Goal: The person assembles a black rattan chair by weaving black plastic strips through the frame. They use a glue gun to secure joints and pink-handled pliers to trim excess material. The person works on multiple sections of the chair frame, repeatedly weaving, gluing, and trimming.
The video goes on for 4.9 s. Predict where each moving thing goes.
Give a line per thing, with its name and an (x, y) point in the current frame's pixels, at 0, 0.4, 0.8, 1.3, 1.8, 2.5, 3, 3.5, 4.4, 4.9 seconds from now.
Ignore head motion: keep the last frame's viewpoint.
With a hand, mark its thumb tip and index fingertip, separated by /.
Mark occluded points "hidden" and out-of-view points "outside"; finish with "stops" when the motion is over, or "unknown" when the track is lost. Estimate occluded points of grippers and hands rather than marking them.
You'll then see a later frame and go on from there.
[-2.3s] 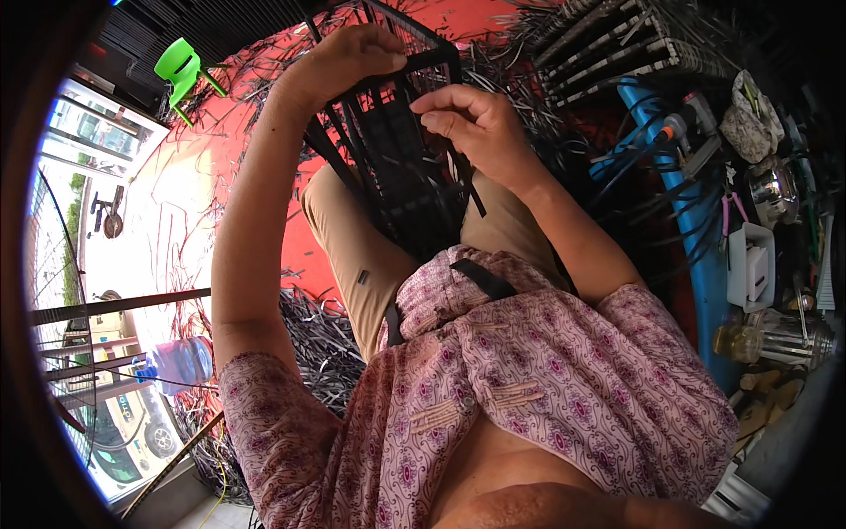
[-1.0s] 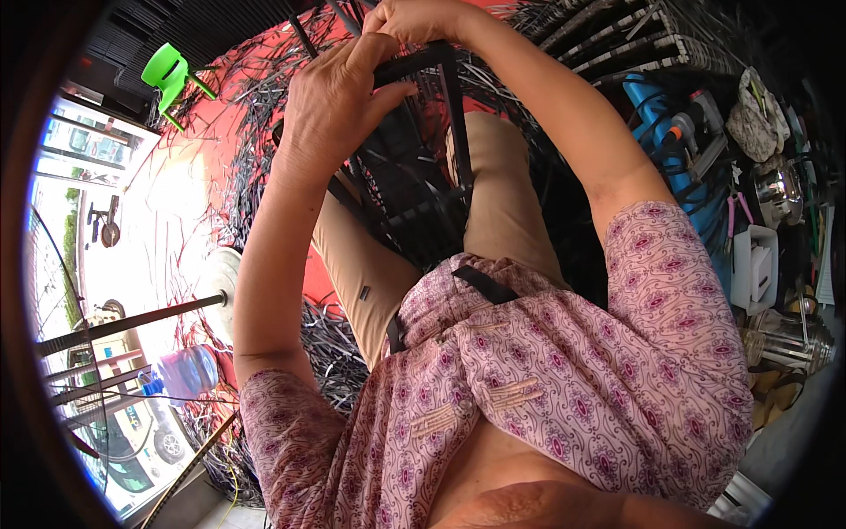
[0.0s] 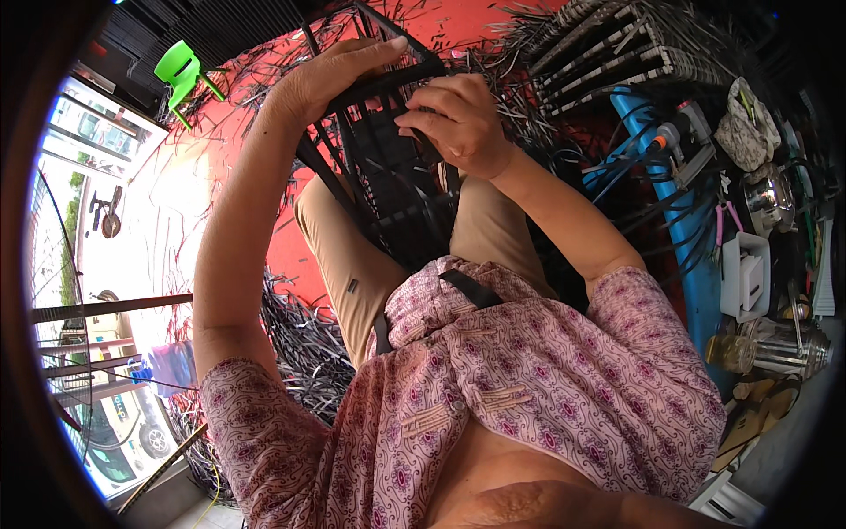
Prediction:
black woven chair frame: (383, 152) (383, 155) (387, 147) (387, 143) (395, 151) (401, 138) (407, 147) (394, 142) (396, 150) (395, 153)
black plastic strip: (407, 112) (445, 124) (381, 34) (392, 53) (404, 66) hidden hidden hidden (417, 100) (418, 103)
left hand: (403, 44)/(399, 61) (392, 29)/(396, 67) (340, 4)/(365, 46) (393, 68)/(380, 57) (401, 79)/(391, 62) (385, 68)/(384, 66) (375, 70)/(385, 69) (386, 72)/(398, 67) (404, 98)/(400, 50) (403, 98)/(417, 38)
right hand: (416, 129)/(406, 122) (424, 118)/(423, 107) (379, 53)/(391, 49) (369, 69)/(377, 71) (389, 22)/(396, 8) (616, 162)/(626, 153) (687, 149)/(703, 147) (467, 119)/(463, 115) (424, 105)/(430, 124) (419, 123)/(423, 139)

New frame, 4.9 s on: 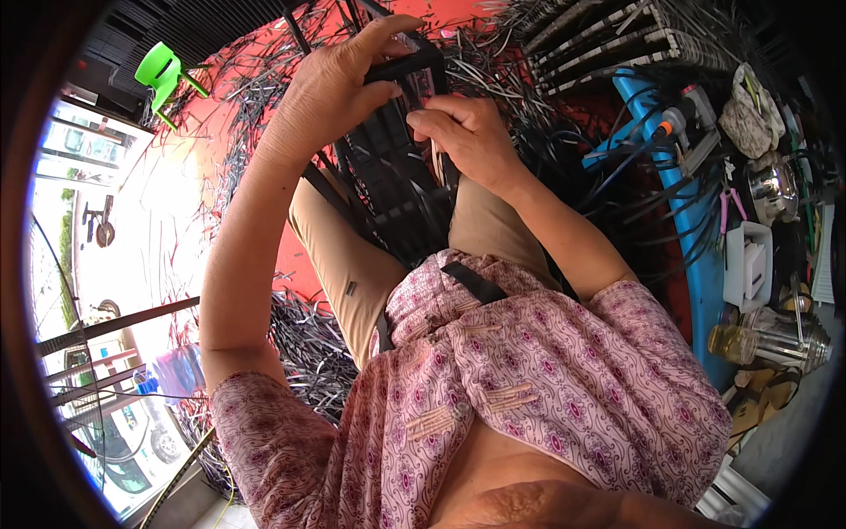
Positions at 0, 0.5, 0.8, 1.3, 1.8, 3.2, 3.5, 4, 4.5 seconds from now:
black woven chair frame: (387, 152) (383, 151) (382, 153) (377, 153) (377, 150) (402, 138) (384, 140) (373, 150) (366, 156)
gray and red pneumatic staple gun: (691, 119) (691, 119) (691, 119) (691, 119) (691, 119) (703, 117) (686, 111) (745, 144) (478, 162)
black plastic strip: (410, 95) (391, 88) (390, 93) (391, 96) (399, 94) hidden hidden hidden hidden
left hand: (393, 90)/(406, 22) (381, 87)/(378, 31) (381, 92)/(383, 44) (394, 74)/(397, 51) (390, 72)/(395, 55) (358, 81)/(364, 69) (374, 66)/(374, 62) (379, 61)/(374, 58) (385, 63)/(378, 56)
right hand: (412, 117)/(417, 134) (389, 100)/(386, 112) (375, 117)/(383, 118) (385, 115)/(405, 118) (399, 112)/(407, 124) (668, 94)/(690, 102) (668, 104)/(681, 109) (727, 156)/(755, 142) (495, 206)/(494, 125)

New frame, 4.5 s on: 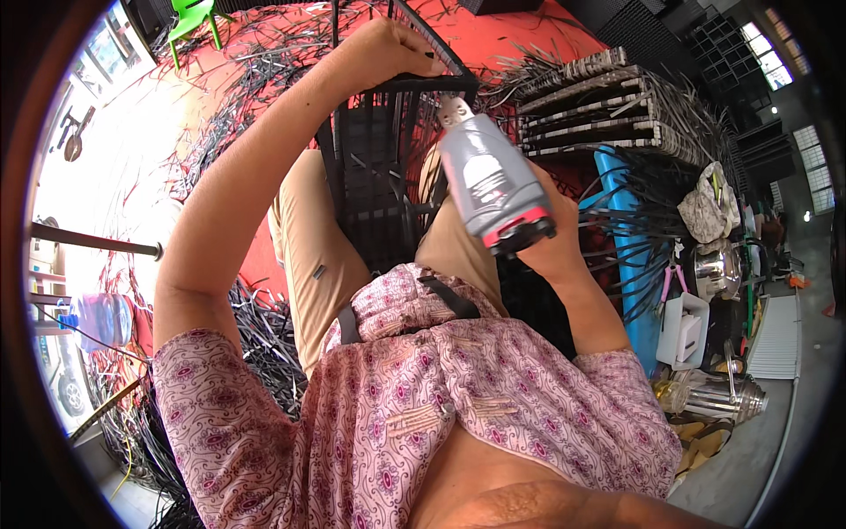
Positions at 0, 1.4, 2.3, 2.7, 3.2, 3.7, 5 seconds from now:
black woven chair frame: (383, 148) (378, 153) (422, 152) (415, 145) (429, 142) (419, 154) (389, 134)
gray and red pneumatic staple gun: (492, 179) (475, 156) (657, 184) (651, 203) (651, 216) stops
pink-handled pliers: (673, 274) (673, 274) (673, 274) (673, 274) (680, 270) (683, 269) (657, 215)
left hand: (436, 74)/(429, 67) (430, 63)/(420, 68) (410, 84)/(422, 78) (393, 92)/(416, 85) (425, 114)/(436, 91) (427, 122)/(437, 86) (528, 201)/(526, 153)
right hand: (488, 223)/(511, 154) (463, 203)/(478, 158) (643, 186)/(668, 175) (632, 200)/(658, 192) (666, 266)/(665, 268) (672, 269)/(673, 267) (669, 214)/(662, 204)

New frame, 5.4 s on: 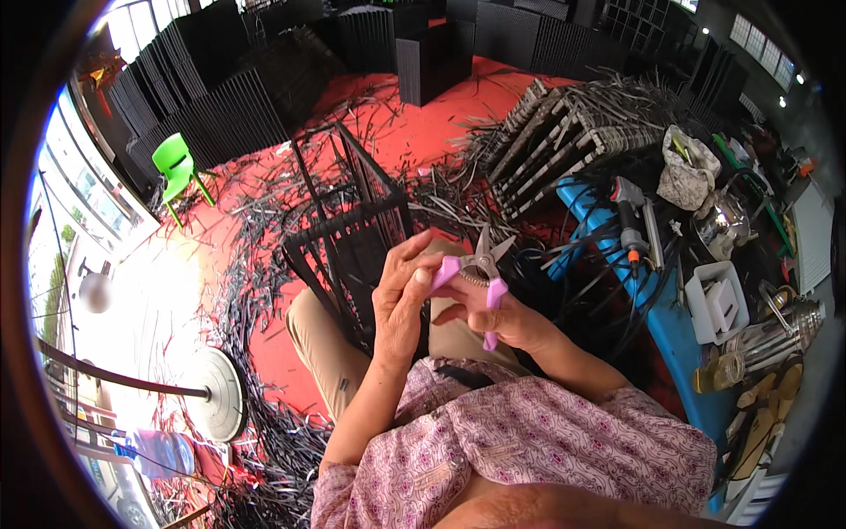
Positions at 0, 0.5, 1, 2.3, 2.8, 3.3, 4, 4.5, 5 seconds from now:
black woven chair frame: (354, 251) (354, 251) (354, 251) (370, 262) (361, 263) (354, 265) (357, 263) (378, 295) (380, 296)
pink-handled pliers: (476, 271) (447, 226) (405, 202) (687, 246) (676, 261) stops
black plastic strip: hidden hidden hidden hidden hidden (385, 309) (396, 239) (381, 227) (368, 220)
left hand: (428, 273)/(440, 253) (420, 273)/(438, 268) (438, 279)/(463, 283) (367, 202)/(341, 209) unknown
right hand: (478, 321)/(431, 266) (434, 248)/(446, 187) (421, 217)/(409, 173) (675, 241)/(711, 235) (456, 283)/(455, 274) (389, 336)/(390, 330) (391, 266)/(388, 262) (373, 237)/(373, 232) (356, 219)/(361, 222)

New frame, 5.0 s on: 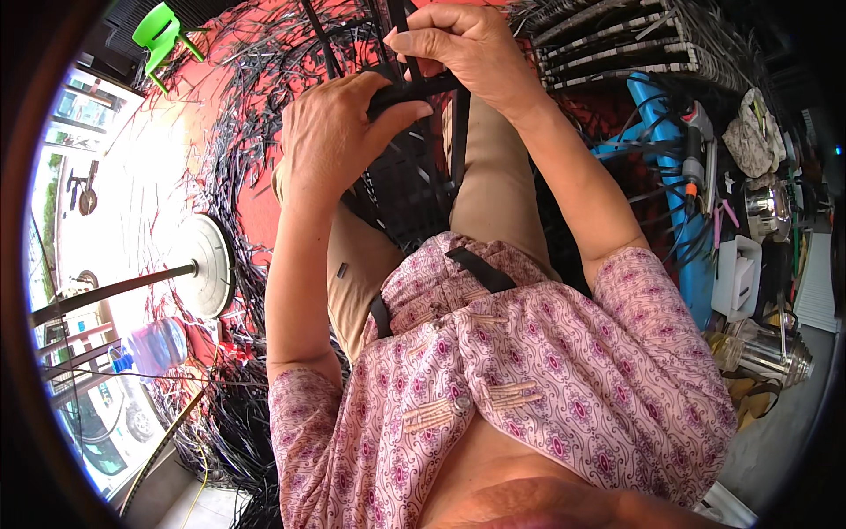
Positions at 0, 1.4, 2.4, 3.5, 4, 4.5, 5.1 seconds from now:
black woven chair frame: (403, 153) (416, 141) (411, 154) (389, 157) (390, 149) (395, 147) (416, 136)
black plastic strip: (404, 46) (383, 87) hidden (422, 160) (374, 43) (386, 36) (365, 54)
left hand: (424, 107)/(379, 100) (414, 113)/(382, 90) (406, 108)/(407, 68) (418, 51)/(422, 75) (360, 44)/(366, 38) (411, 83)/(384, 92) (386, 78)/(373, 85)
right hand: (387, 44)/(392, 48) (373, 89)/(382, 77) (359, 28)/(363, 5) (418, 142)/(407, 140) (376, 67)/(396, 66) (378, 58)/(391, 51) (521, 20)/(552, 1)

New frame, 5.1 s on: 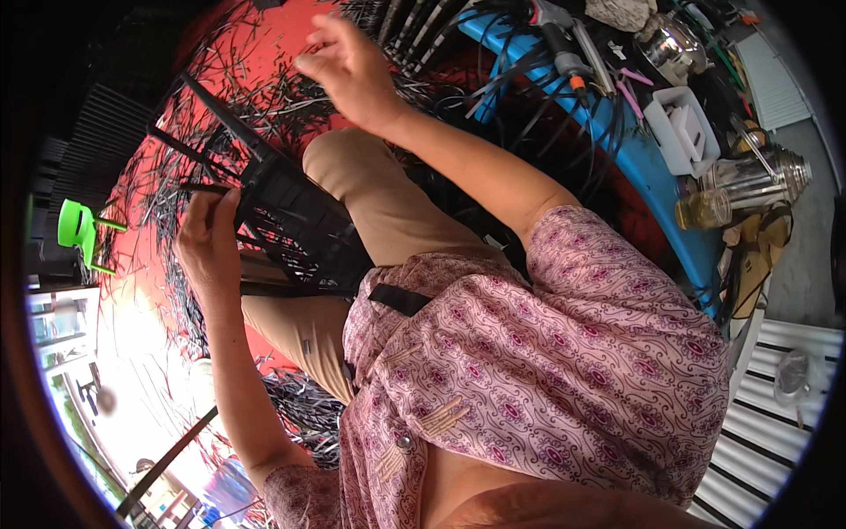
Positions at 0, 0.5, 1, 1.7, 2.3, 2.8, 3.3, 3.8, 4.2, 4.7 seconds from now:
black woven chair frame: (284, 218) (279, 223) (272, 241) (272, 253) (267, 259) (266, 255) (276, 241) (284, 214) (285, 208) (276, 196)
gray and red pneumatic staple gun: (566, 42) (561, 28) (595, 27) (301, 297) (294, 285) (285, 294) (365, 173) (559, 39) (555, 28) (557, 36)
pink-handled pliers: (627, 82) (627, 82) (627, 82) (627, 82) (627, 82) (627, 82) (627, 82) (627, 82) (627, 82) (645, 89)
black plastic strip: (205, 188) (215, 169) (223, 163) (222, 171) (219, 179) (220, 177) (222, 173) (189, 208) (194, 235) hidden
left hand: (230, 194)/(227, 205) (236, 189)/(229, 204) (239, 180)/(228, 203) (237, 182)/(227, 200) (232, 190)/(227, 201) (235, 186)/(229, 200) (237, 183)/(230, 200) (248, 216)/(231, 190) (242, 224)/(235, 206) (313, 241)/(318, 208)
right hand: (302, 62)/(323, 21) (555, 46)/(571, 32) (593, 33)/(610, 6) (384, 236)/(341, 194) (403, 213)/(334, 193) (384, 221)/(332, 203) (441, 141)/(449, 116) (534, 34)/(567, 9) (544, 22)/(565, 13) (633, 90)/(638, 92)

